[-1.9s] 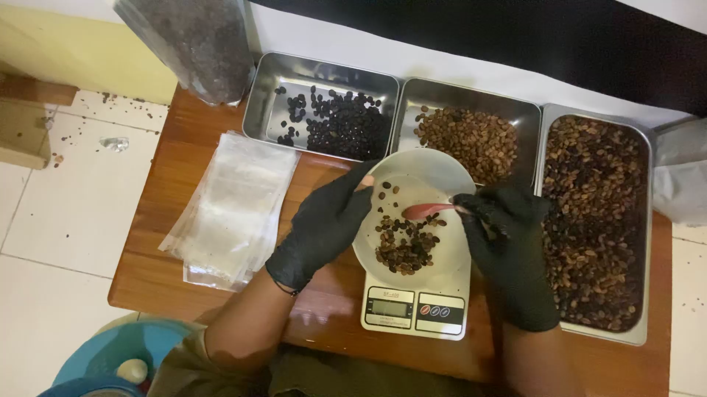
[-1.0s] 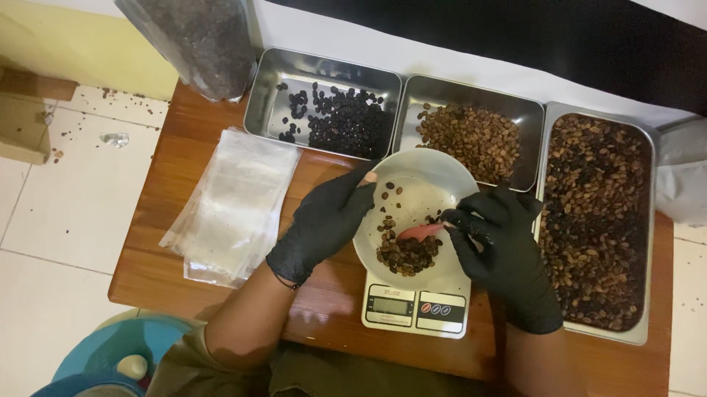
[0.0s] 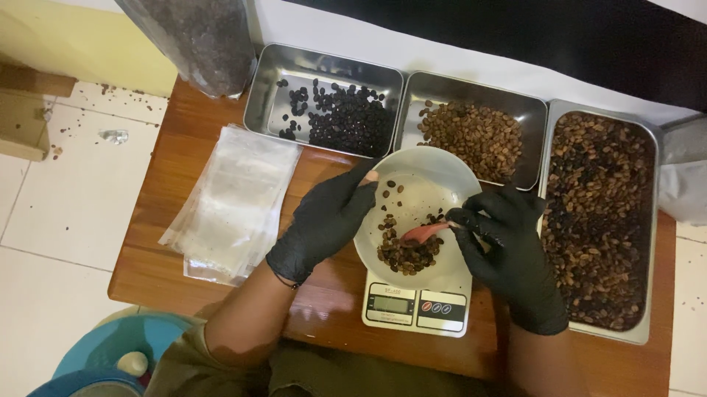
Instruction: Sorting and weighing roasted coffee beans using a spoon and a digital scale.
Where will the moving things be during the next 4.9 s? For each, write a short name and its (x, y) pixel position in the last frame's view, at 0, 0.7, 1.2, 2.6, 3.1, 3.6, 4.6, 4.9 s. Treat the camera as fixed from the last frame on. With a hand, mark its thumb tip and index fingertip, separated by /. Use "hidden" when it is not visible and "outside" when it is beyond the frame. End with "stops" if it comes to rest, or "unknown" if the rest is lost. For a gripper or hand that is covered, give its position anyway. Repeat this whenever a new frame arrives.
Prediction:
white plastic bowl: (418, 215) (417, 215) (417, 214) (415, 215) (413, 220) (407, 226) stops
small red spoon: (429, 232) (432, 234) (435, 239) (448, 234) (460, 217) (454, 217) (440, 226) (430, 229)
left hand: (382, 179)/(382, 159) (384, 174)/(376, 157) (374, 171)/(376, 158) (379, 165)/(379, 156) (369, 174)/(384, 161) (364, 179)/(374, 157) (370, 175)/(362, 166) (378, 170)/(366, 167)
right hand: (458, 230)/(454, 218) (460, 239)/(454, 224) (459, 240)/(458, 232) (473, 227)/(474, 215) (490, 213)/(493, 208) (481, 217)/(488, 209) (457, 229)/(462, 218) (448, 223)/(451, 212)

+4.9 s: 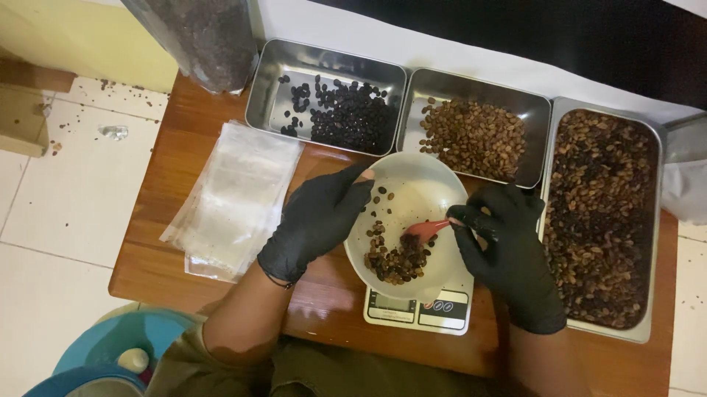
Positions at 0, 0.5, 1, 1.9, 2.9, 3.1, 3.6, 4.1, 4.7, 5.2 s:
white plastic bowl: (408, 225) (410, 228) (413, 227) (414, 230) (415, 230) (416, 231) stops
small red spoon: (432, 227) (428, 234) (441, 236) (418, 78) (417, 257) (412, 263) (410, 271) (422, 271) stops
left hand: (381, 168)/(368, 165) (383, 186)/(370, 161) (379, 180)/(381, 163) (374, 185)/(386, 167) (377, 180)/(390, 166) (378, 183)/(393, 167) (381, 186)/(397, 177) (380, 187)/(397, 168) (380, 185)/(398, 179) (382, 189)/(399, 174)
right hand: (450, 221)/(453, 209) (441, 231)/(444, 215) (473, 225)/(459, 208) (449, 85)/(444, 84) (445, 263)/(442, 252) (440, 271)/(437, 261) (435, 278)/(433, 270) (449, 276)/(447, 278) (448, 272)/(446, 274) (453, 271)/(451, 274)

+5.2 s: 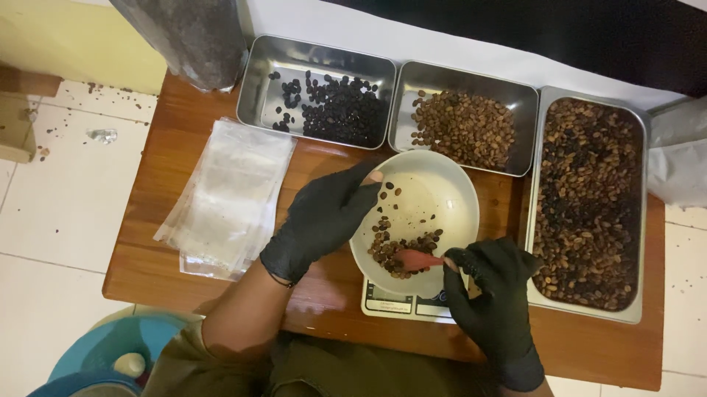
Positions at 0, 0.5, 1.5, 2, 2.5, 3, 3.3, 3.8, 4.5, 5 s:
white plastic bowl: (414, 223) (414, 222) (415, 223) (417, 224) (416, 226) (419, 226) (424, 229) stops
small red spoon: (423, 260) (430, 257) (425, 269) (423, 270) (422, 266) (407, 272) (427, 262) (444, 222) (431, 214) (467, 216)
left hand: (377, 177)/(394, 164) (377, 177)/(393, 171) (378, 179)/(392, 166) (380, 178)/(399, 170) (380, 182)/(396, 179) (381, 182)/(398, 179) (377, 190)/(388, 185) (423, 250)/(446, 222) (425, 225)/(426, 213) (374, 174)/(362, 170)
right hand: (450, 258)/(447, 261) (456, 254)/(454, 259) (451, 272)/(449, 271) (452, 271)/(445, 279) (449, 264)/(444, 270) (434, 265)/(433, 266) (456, 250)/(451, 261) (476, 221)/(473, 231) (461, 218)/(461, 223) (502, 216)/(494, 224)

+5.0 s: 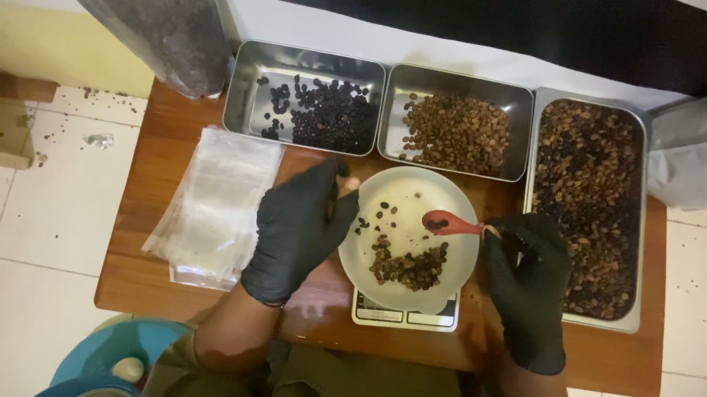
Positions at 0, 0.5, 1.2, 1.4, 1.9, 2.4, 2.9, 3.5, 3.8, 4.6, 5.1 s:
small red spoon: (455, 225) (429, 209) (394, 222) (387, 233) (385, 252) (387, 273) (393, 291) (449, 258) (460, 241) (379, 111) (441, 251)
left hand: (357, 185)/(346, 180) (369, 214)/(357, 188) (370, 207)/(355, 223) (367, 206)/(354, 223) (359, 216)/(361, 211) (359, 215)/(365, 208) (358, 219)/(364, 202) (354, 218)/(366, 203) (354, 213)/(362, 203) (366, 208)/(362, 188) (356, 191)/(361, 203)
right hand: (490, 226)/(483, 234) (458, 204)/(470, 203) (413, 212)/(420, 217) (406, 221)/(412, 228) (409, 250)/(409, 251) (411, 282)/(410, 275) (419, 292)/(419, 290) (477, 258)/(473, 259) (492, 242)/(490, 258) (394, 124)/(419, 138) (483, 255)/(480, 241)

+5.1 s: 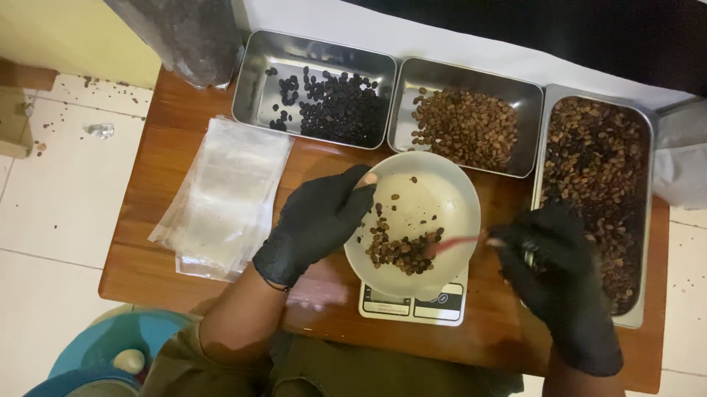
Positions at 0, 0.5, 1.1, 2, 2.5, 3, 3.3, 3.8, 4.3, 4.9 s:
small red spoon: (453, 243) (446, 248) (444, 253) (441, 259) (440, 257) (444, 255) (443, 257) (430, 265) (427, 271) (420, 274)
left hand: (371, 181)/(374, 194) (372, 179)/(378, 188) (373, 183)/(374, 196) (374, 188)/(378, 197) (374, 190)/(380, 197) stops
right hand: (496, 247)/(493, 234) (485, 243)/(482, 238) (481, 255)/(475, 247) (473, 266)/(467, 265) (474, 268)/(468, 264) (482, 266)/(478, 266) (474, 271)/(469, 266) (465, 274)/(459, 269) (462, 276)/(459, 265) (455, 282)/(451, 270)

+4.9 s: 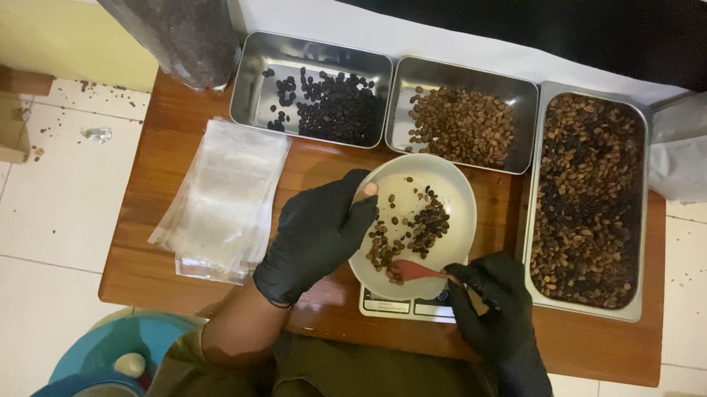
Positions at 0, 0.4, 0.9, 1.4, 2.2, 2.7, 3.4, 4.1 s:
small red spoon: (420, 271) (394, 277) (408, 283) (531, 155) (438, 211) (441, 220) (440, 231) (442, 253)
left hand: (371, 193)/(378, 191) (370, 198)/(373, 200) (370, 191)/(365, 201) (370, 191)/(365, 201) (380, 194)/(373, 189) (378, 189)/(369, 181) (382, 194)/(369, 186) (366, 191)/(361, 194)
right hand: (455, 279)/(451, 267) (427, 292)/(419, 284) (446, 289)/(436, 286) (561, 173)/(575, 179) (476, 216)/(472, 203) (483, 215)/(477, 206) (487, 212)/(483, 206) (475, 257)/(471, 258)

